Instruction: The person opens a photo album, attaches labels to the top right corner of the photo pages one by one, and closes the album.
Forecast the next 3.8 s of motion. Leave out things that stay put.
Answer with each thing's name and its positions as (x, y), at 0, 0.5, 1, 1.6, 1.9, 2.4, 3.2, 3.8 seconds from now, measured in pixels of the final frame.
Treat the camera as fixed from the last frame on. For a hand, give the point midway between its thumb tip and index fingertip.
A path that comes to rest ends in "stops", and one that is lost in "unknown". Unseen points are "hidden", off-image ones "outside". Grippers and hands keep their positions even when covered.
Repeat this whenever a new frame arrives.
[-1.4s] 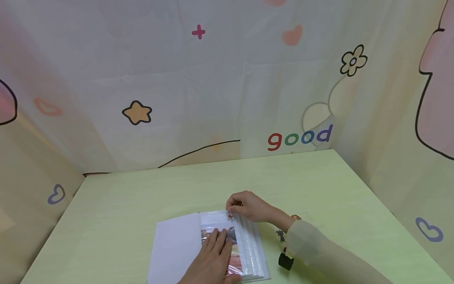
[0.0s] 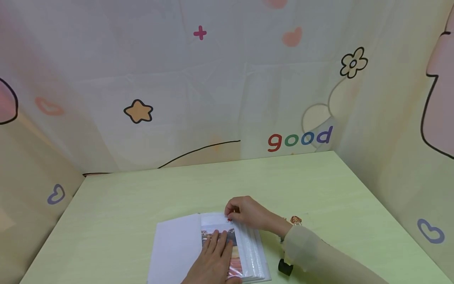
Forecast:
right hand: (229, 211) (230, 212) (230, 208) (236, 216) (237, 214) (235, 221) stops

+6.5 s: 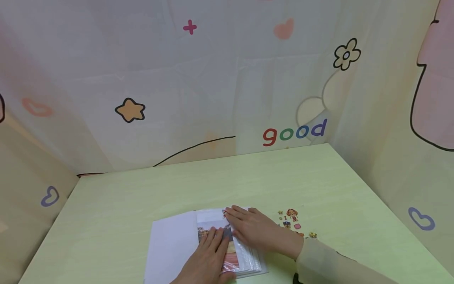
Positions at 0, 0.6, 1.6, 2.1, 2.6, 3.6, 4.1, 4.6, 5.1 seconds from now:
right hand: (231, 217) (232, 215) (231, 217) (232, 214) (235, 212) (241, 214) stops

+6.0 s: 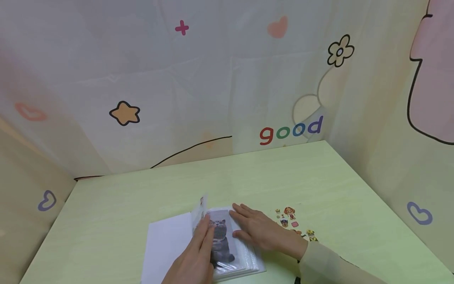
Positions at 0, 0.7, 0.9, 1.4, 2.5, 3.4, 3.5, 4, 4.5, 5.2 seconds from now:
clear photo album page: (201, 234) (183, 239) (179, 241) (173, 246) (174, 251) stops
left hand: (214, 236) (183, 232) (177, 236) (170, 244) (179, 251) (179, 251) (179, 251) (180, 252) (182, 241) (229, 222)

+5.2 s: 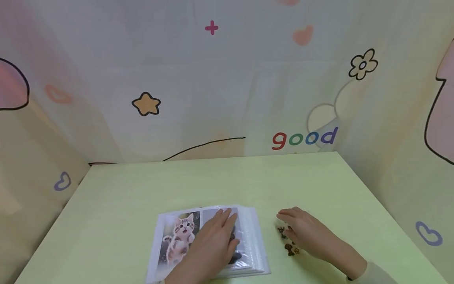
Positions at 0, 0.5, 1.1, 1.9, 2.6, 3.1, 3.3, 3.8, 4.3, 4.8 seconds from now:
left hand: (238, 221) (263, 224) (274, 224) (280, 227) stops
right hand: (279, 219) (281, 227) stops

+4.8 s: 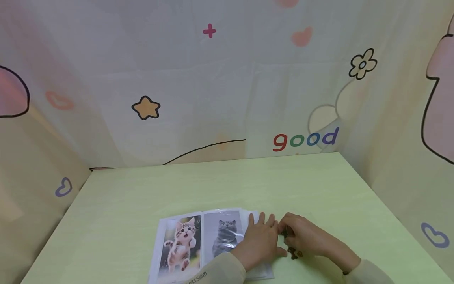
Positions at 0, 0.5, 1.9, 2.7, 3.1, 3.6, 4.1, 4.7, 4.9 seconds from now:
right hand: (280, 230) (280, 230) (281, 238) (281, 231) (282, 231) (283, 229) (284, 225) (287, 221) (288, 220)

